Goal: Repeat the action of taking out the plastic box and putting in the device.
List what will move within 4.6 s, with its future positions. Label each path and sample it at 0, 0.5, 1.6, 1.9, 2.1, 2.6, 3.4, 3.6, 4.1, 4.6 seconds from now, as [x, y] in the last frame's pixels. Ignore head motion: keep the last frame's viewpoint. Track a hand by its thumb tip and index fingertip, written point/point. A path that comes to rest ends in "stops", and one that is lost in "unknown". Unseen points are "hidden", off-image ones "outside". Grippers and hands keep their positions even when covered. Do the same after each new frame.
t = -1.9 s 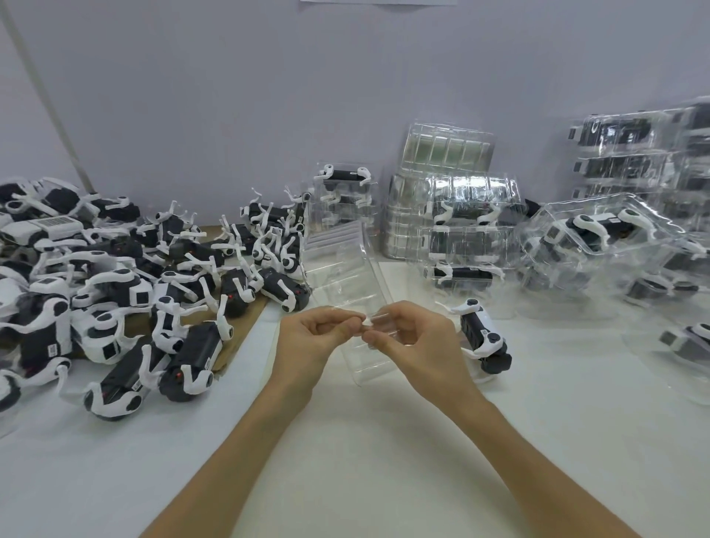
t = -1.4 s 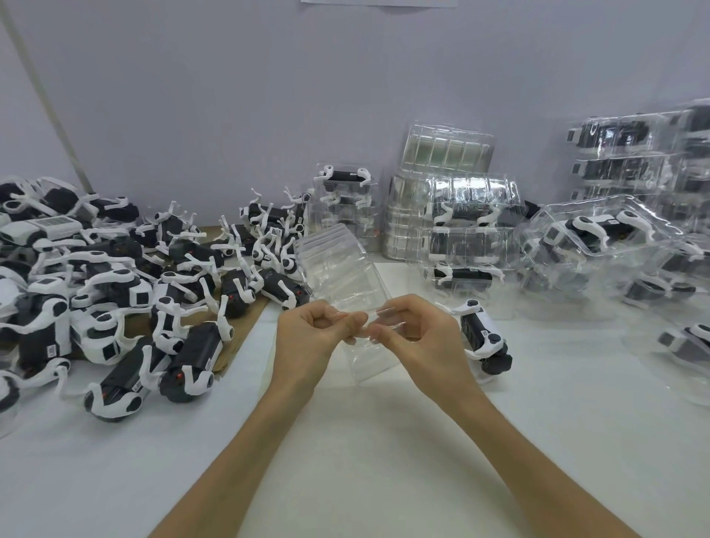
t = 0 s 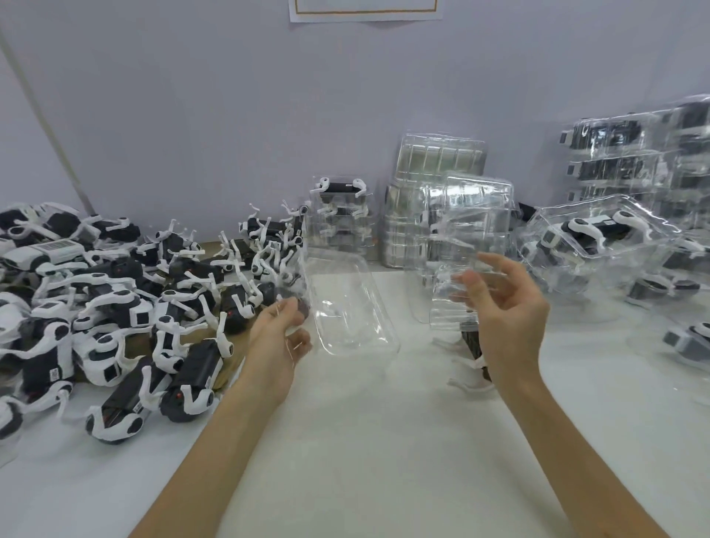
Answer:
clear plastic blister tray: [464, 251] [464, 260] [370, 368] [372, 372] [375, 382] [387, 407] [384, 395] [379, 384] [368, 332] [376, 333]
clear plastic blister tray: [346, 304] [350, 275] stops
black and white robot dog: [475, 346] [475, 346] [475, 346] [486, 341] [485, 286] [387, 341] [388, 367] [386, 357] [369, 324] [373, 331]
left hand: [301, 300]/[302, 301] [351, 307]/[347, 304] [310, 317]/[309, 306] [323, 333]/[316, 313] [326, 331]/[327, 316] [340, 342]/[345, 324] [334, 344]/[355, 340] [343, 347]/[344, 314] [331, 318]/[312, 287] [354, 339]/[318, 288]
right hand: [465, 271]/[475, 258] [455, 275]/[464, 261] [441, 295]/[462, 279] [477, 342]/[491, 307] [484, 297]/[490, 266] [392, 350]/[379, 322] [401, 357]/[375, 351] [405, 324]/[399, 310] [411, 312]/[413, 305] [404, 323]/[431, 301]

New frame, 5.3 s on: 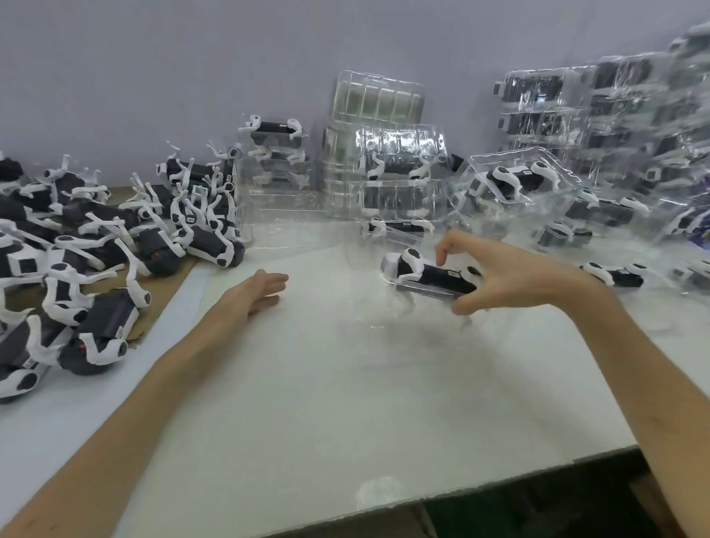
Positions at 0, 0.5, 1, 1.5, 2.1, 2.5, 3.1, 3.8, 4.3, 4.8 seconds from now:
clear plastic blister tray: [427, 291] [504, 293] [555, 285] [533, 273] stops
clear plastic blister tray: [284, 222] [284, 222] [284, 222] [284, 222] [277, 218] [232, 159] [295, 303] [330, 327] [330, 327] [300, 320]
black and white robot dog: [433, 276] [501, 279] [550, 271] [538, 264] stops
black and white robot dog: [211, 244] [211, 244] [211, 244] [211, 244] [211, 244] [211, 244] [211, 244] [241, 217] [365, 204] [303, 277]
left hand: [261, 266]/[291, 275] [264, 275]/[293, 284] [271, 280]/[296, 287] [281, 290]/[297, 296] [283, 298]/[295, 292] [240, 268]/[260, 269] [213, 260]/[207, 251] [236, 212]/[243, 208] [297, 251]/[316, 233] [248, 282]/[261, 263]
right hand: [455, 308]/[437, 266] [460, 287]/[443, 262] [512, 296]/[494, 280] [413, 232]/[408, 233] [304, 219]/[296, 212] [274, 198]/[269, 188] [328, 254]/[320, 255] [331, 257]/[334, 276] [366, 214]/[363, 193] [315, 285]/[298, 256]

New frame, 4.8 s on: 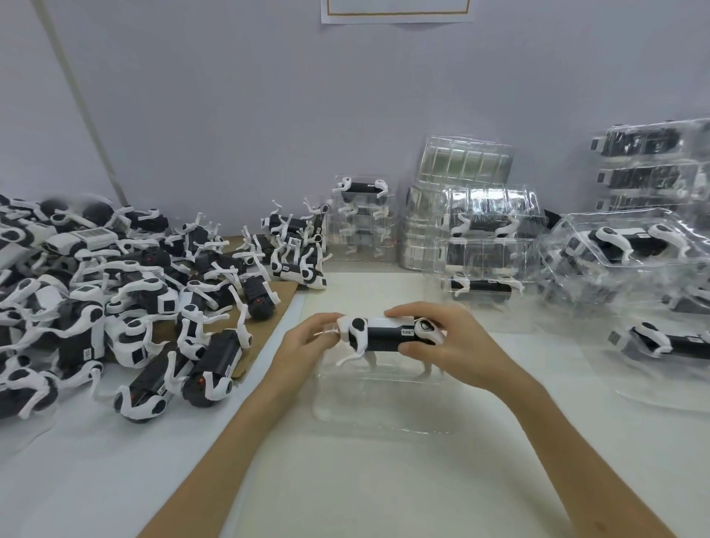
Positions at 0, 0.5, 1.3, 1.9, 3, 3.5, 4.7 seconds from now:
clear plastic blister tray: [386, 379] [387, 378] [382, 363] [371, 317] [372, 314] [377, 316] [379, 281]
black and white robot dog: [388, 334] [387, 344] [385, 337] [373, 315] [371, 312] [378, 316] [386, 271]
left hand: [339, 335]/[350, 318] [337, 338]/[354, 325] [336, 320]/[328, 307] [351, 326]/[317, 278] [352, 334]/[318, 282] [328, 314]/[315, 288] [317, 331]/[311, 313]
right hand: [401, 345]/[387, 315] [401, 350]/[385, 323] [436, 302]/[425, 322] [417, 308]/[421, 275] [407, 310]/[425, 276] [416, 306]/[426, 301] [388, 305]/[368, 268]

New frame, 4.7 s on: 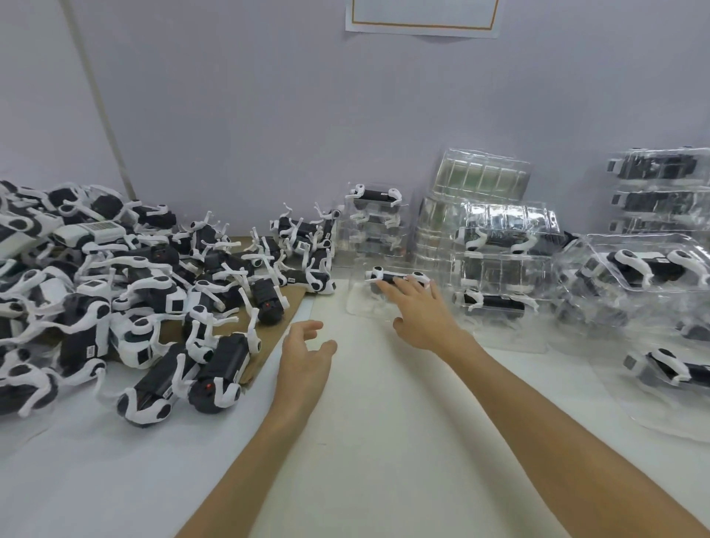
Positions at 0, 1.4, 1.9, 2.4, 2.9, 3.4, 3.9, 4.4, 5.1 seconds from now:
clear plastic blister tray: hidden hidden [462, 162] [463, 149] [387, 152] [364, 289] [385, 320] [398, 330] [419, 362]
left hand: [330, 339]/[324, 321] [346, 364]/[362, 347] [379, 340]/[367, 350] [373, 359]/[360, 363] [365, 331]/[366, 321] [368, 328]/[376, 323] [355, 327]/[354, 336] [334, 309]/[347, 350] [315, 323]/[299, 310]
right hand: [399, 316]/[381, 277] [467, 181]/[464, 158] [466, 169]/[458, 146] [481, 142]/[469, 124] [409, 210]/[397, 191] [378, 327]/[371, 294] [427, 316]/[410, 301] [412, 339]/[412, 298] [452, 332]/[458, 312]

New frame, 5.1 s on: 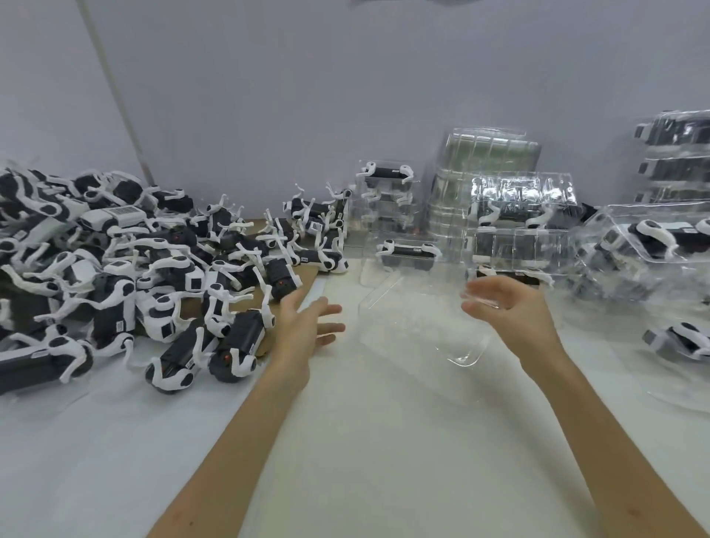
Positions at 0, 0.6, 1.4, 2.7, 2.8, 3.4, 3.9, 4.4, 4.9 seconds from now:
clear plastic blister tray: [424, 333] [424, 371] [424, 371] [408, 370] [408, 370] [410, 362] [396, 342] [398, 290] [395, 294]
black and white robot dog: [281, 278] [287, 265] [463, 265] [414, 335] [414, 335] [412, 329] [401, 319] [399, 287] [396, 291]
left hand: [325, 299]/[310, 287] [303, 252]/[321, 262] [451, 295]/[472, 292] [362, 322]/[381, 314] [362, 321]/[380, 314] [382, 337]/[389, 318] [356, 317]/[342, 298] [381, 306]/[341, 256] [372, 314]/[331, 265]
right hand: [461, 306]/[466, 286] [470, 297]/[458, 291] [467, 274]/[479, 255] [424, 331]/[409, 319] [423, 331]/[408, 319] [415, 314]/[423, 308] [457, 302]/[448, 304] [445, 287]/[455, 250] [438, 296]/[447, 266]

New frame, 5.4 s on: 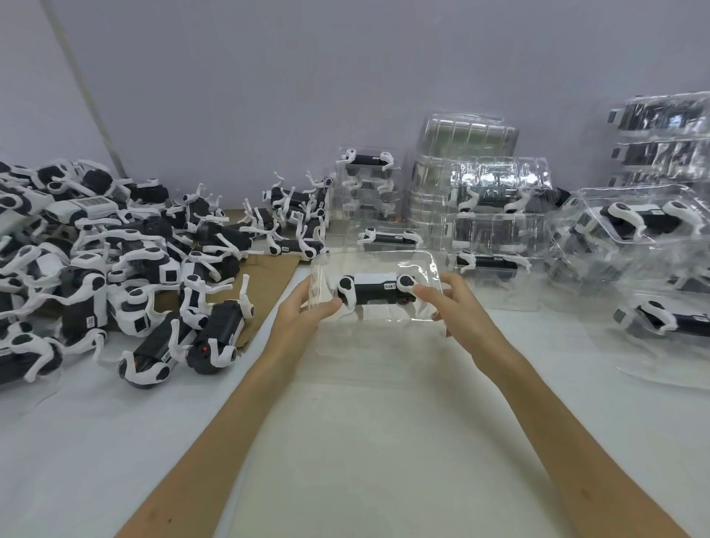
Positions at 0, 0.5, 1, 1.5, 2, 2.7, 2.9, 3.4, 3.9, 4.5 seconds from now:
clear plastic blister tray: [375, 291] [374, 323] [423, 337] [515, 329] [553, 331] stops
black and white robot dog: [375, 291] [374, 306] [426, 326] [530, 315] [546, 317] stops
left hand: [340, 298]/[334, 272] [330, 299]/[321, 275] [335, 292]/[356, 293] [335, 295]/[356, 295] [353, 329]/[353, 304] [368, 326]/[365, 351] unknown
right hand: [414, 284]/[425, 273] [386, 303]/[392, 253] [358, 363]/[363, 282] [450, 305]/[459, 279] [459, 288]/[458, 269] [442, 153]/[447, 113] unknown

